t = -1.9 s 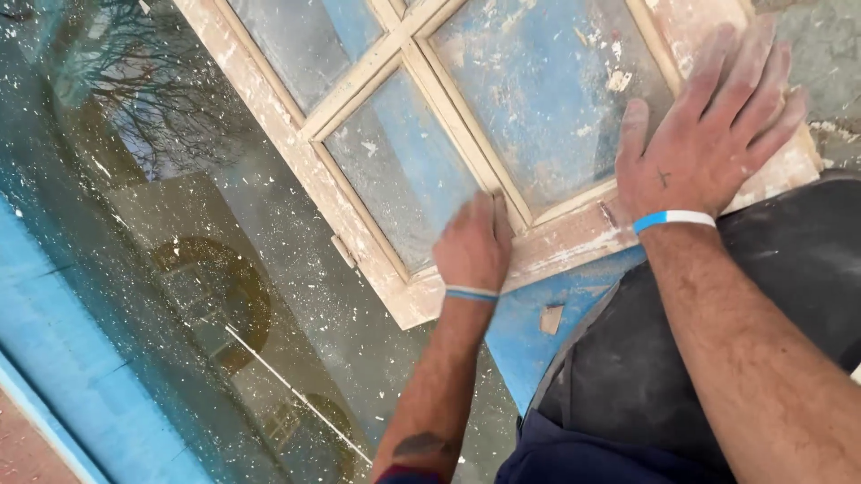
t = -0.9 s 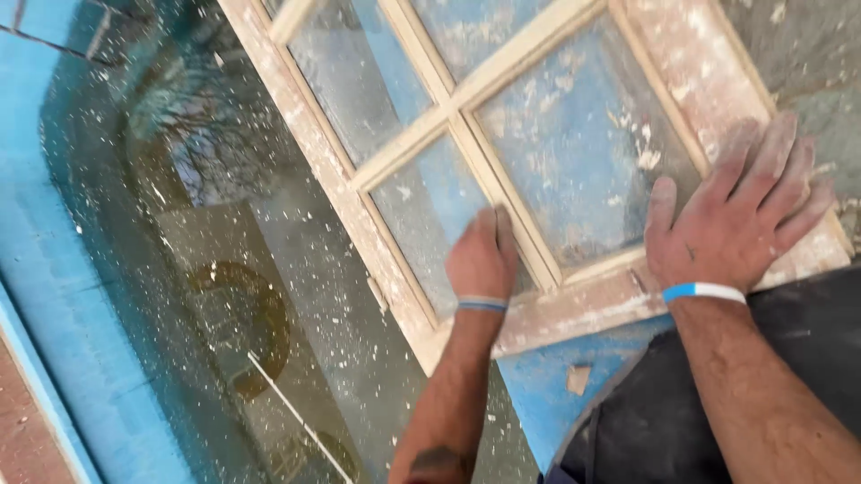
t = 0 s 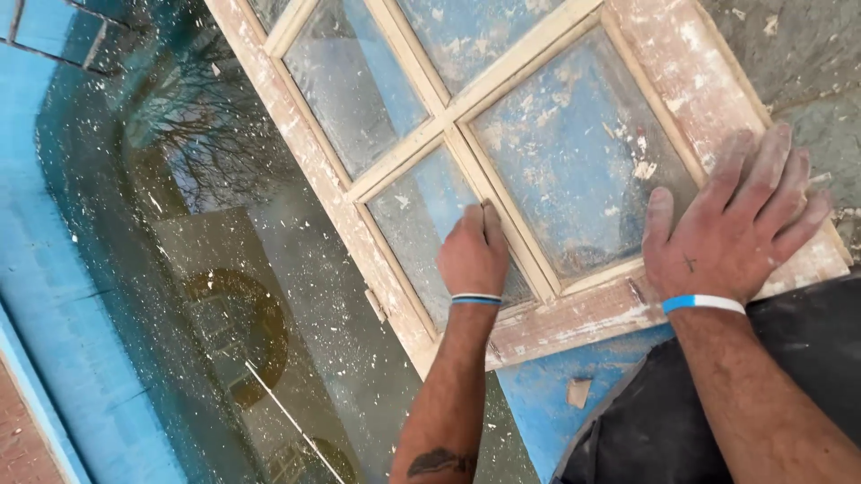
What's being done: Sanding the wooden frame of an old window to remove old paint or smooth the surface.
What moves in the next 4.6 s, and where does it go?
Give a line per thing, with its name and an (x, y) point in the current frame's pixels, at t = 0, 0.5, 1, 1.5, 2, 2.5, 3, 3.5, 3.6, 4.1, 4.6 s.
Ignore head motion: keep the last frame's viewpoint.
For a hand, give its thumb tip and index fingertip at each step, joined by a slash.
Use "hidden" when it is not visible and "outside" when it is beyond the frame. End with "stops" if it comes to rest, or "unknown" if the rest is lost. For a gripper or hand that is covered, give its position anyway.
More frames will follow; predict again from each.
small folded brown sandpaper piece: (484, 204) (461, 164) (455, 155) (449, 146) (443, 138) (465, 168) (446, 133) hidden hidden hidden (468, 178)
left hand: (485, 198)/(488, 224) (470, 173)/(464, 194) (468, 180)/(465, 204) (464, 158)/(457, 177) (453, 153)/(445, 177) (462, 161)/(453, 185) (458, 151)/(454, 171) (455, 154)/(453, 176) (453, 151)/(451, 172) (457, 151)/(455, 177) (470, 176)/(465, 196)
right hand: (663, 183)/(742, 128) (659, 189)/(742, 130) (657, 191)/(742, 130) (659, 194)/(738, 134) (661, 194)/(739, 137) (661, 191)/(738, 136) (657, 192)/(736, 139) (658, 205)/(731, 148) (655, 208)/(729, 153) (662, 199)/(735, 147) (662, 202)/(736, 149)

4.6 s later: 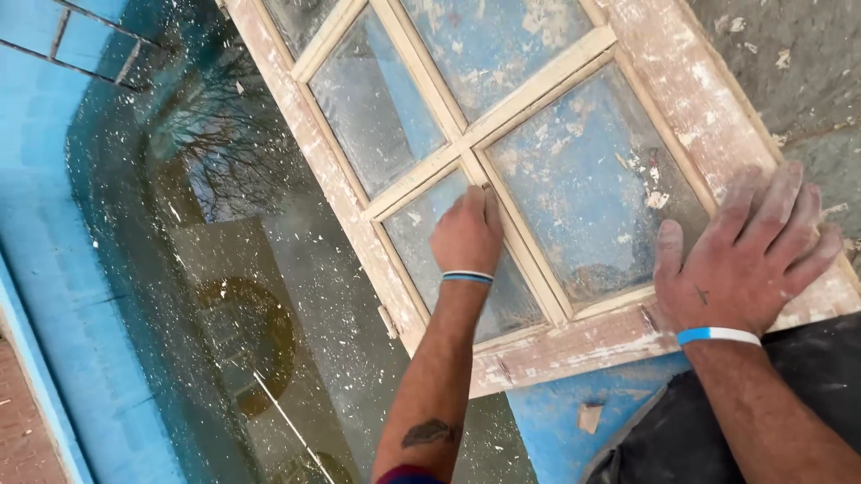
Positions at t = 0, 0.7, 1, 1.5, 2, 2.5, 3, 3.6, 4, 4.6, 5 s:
small folded brown sandpaper piece: (482, 188) (490, 204) (490, 205) (495, 199) (472, 185) (481, 189) (467, 178) (451, 166) (440, 157) (455, 161) (466, 161)
left hand: (484, 187)/(477, 206) (490, 216)/(495, 234) (481, 202)/(484, 218) (497, 222)/(488, 203) (484, 187)/(474, 179) (502, 203)/(485, 184) (525, 211)/(485, 182) (527, 210)/(474, 173) (464, 216)/(441, 197) (454, 167)/(444, 152) (465, 163)/(456, 153)

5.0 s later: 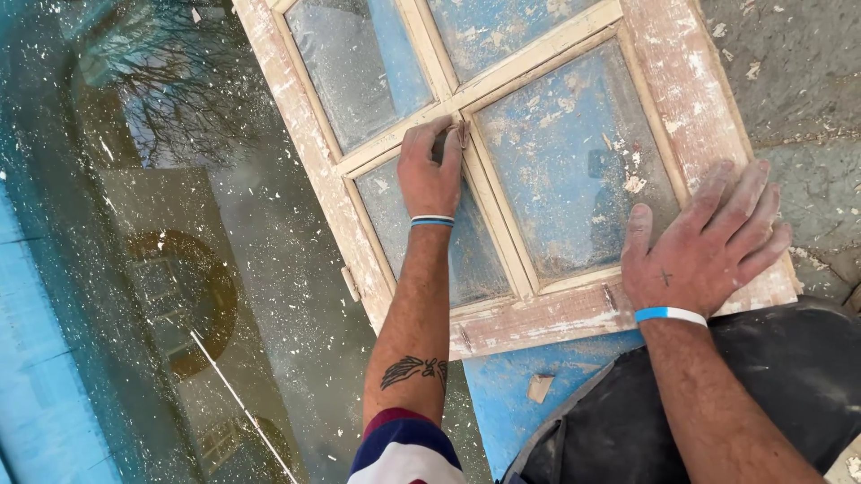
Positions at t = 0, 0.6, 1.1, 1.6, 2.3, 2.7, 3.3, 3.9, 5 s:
left hand: (458, 135)/(450, 123) (508, 163)/(468, 125) (537, 179)/(478, 139) (561, 226)/(495, 183) (552, 232)/(487, 189) (555, 278)/(497, 215) (489, 312)/(518, 240) (483, 280)/(509, 231) (475, 260)/(496, 211)
right hand: (644, 208)/(729, 164) (643, 204)/(729, 159) (644, 213)/(730, 168) (643, 211)/(731, 167) (643, 210)/(725, 173) (635, 200)/(719, 161) (627, 207)/(714, 170) (641, 209)/(715, 171) (627, 222)/(713, 173)

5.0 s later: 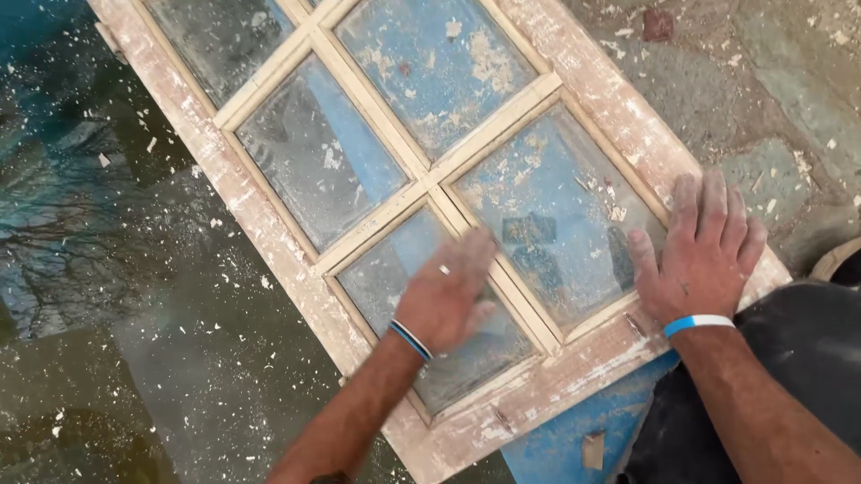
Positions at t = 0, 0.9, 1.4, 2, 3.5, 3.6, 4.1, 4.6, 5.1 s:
small folded brown sandpaper piece: hidden hidden hidden (464, 218) hidden hidden (565, 330) (502, 311) hidden
left hand: (504, 313)/(509, 260) (465, 273)/(471, 218) (471, 291)/(485, 234) (465, 269)/(477, 225) (548, 334)/(519, 287) (557, 351)/(532, 305) (562, 340)/(549, 329) (513, 304)/(502, 309) (518, 300)/(507, 317)
right hand: (635, 241)/(691, 184) (633, 236)/(682, 181) (634, 236)/(683, 182) (625, 227)/(672, 171) (568, 350)/(583, 336) (572, 347)/(585, 339) (583, 328)/(576, 315) (561, 304)/(561, 299) (550, 271)/(547, 237)

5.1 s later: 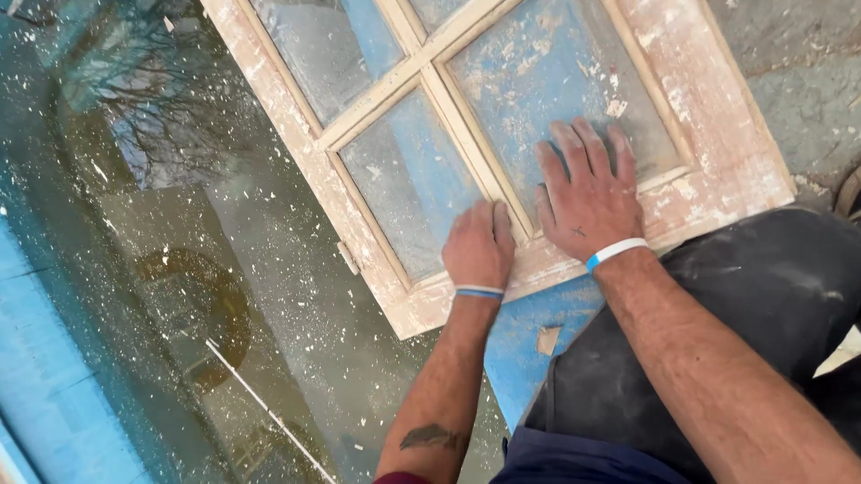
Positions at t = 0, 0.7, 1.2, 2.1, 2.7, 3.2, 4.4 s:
left hand: (505, 210)/(495, 228) (504, 211)/(497, 222) (479, 178)/(475, 197) (459, 146)/(454, 160) (445, 120)/(446, 145) (454, 139)/(452, 159) (425, 93)/(423, 112)
right hand: (541, 182)/(540, 142) (543, 188)/(539, 141) (546, 194)/(540, 150) (543, 192)/(538, 144) (545, 197)/(542, 147) (547, 204)/(543, 152) (539, 195)/(543, 142)

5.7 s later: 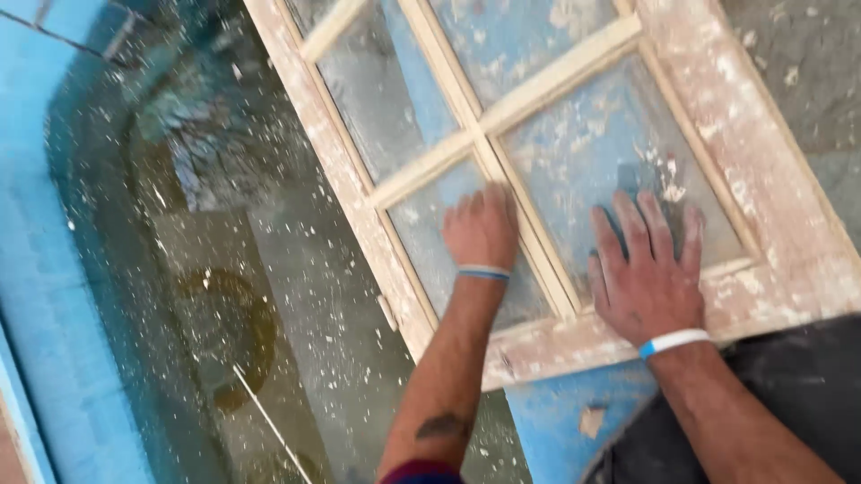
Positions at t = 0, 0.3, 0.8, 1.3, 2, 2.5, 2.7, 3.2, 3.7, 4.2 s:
small folded brown sandpaper piece: hidden hidden hidden hidden (492, 351) (498, 348) (503, 351) (523, 367) outside outside
left hand: (497, 168)/(492, 184) (494, 164)/(486, 178) (492, 151)/(480, 169) (507, 199)/(499, 212) (494, 346)/(485, 346) (504, 347)/(489, 342) (507, 349)/(491, 342) (524, 375)/(513, 368) outside outside
right hand: (591, 245)/(599, 195) (591, 252)/(600, 204) (590, 258)/(600, 210) (593, 261)/(599, 213) (541, 357)/(522, 299) (478, 226)/(477, 167) (500, 283)/(505, 218) outside/(697, 459) outside outside

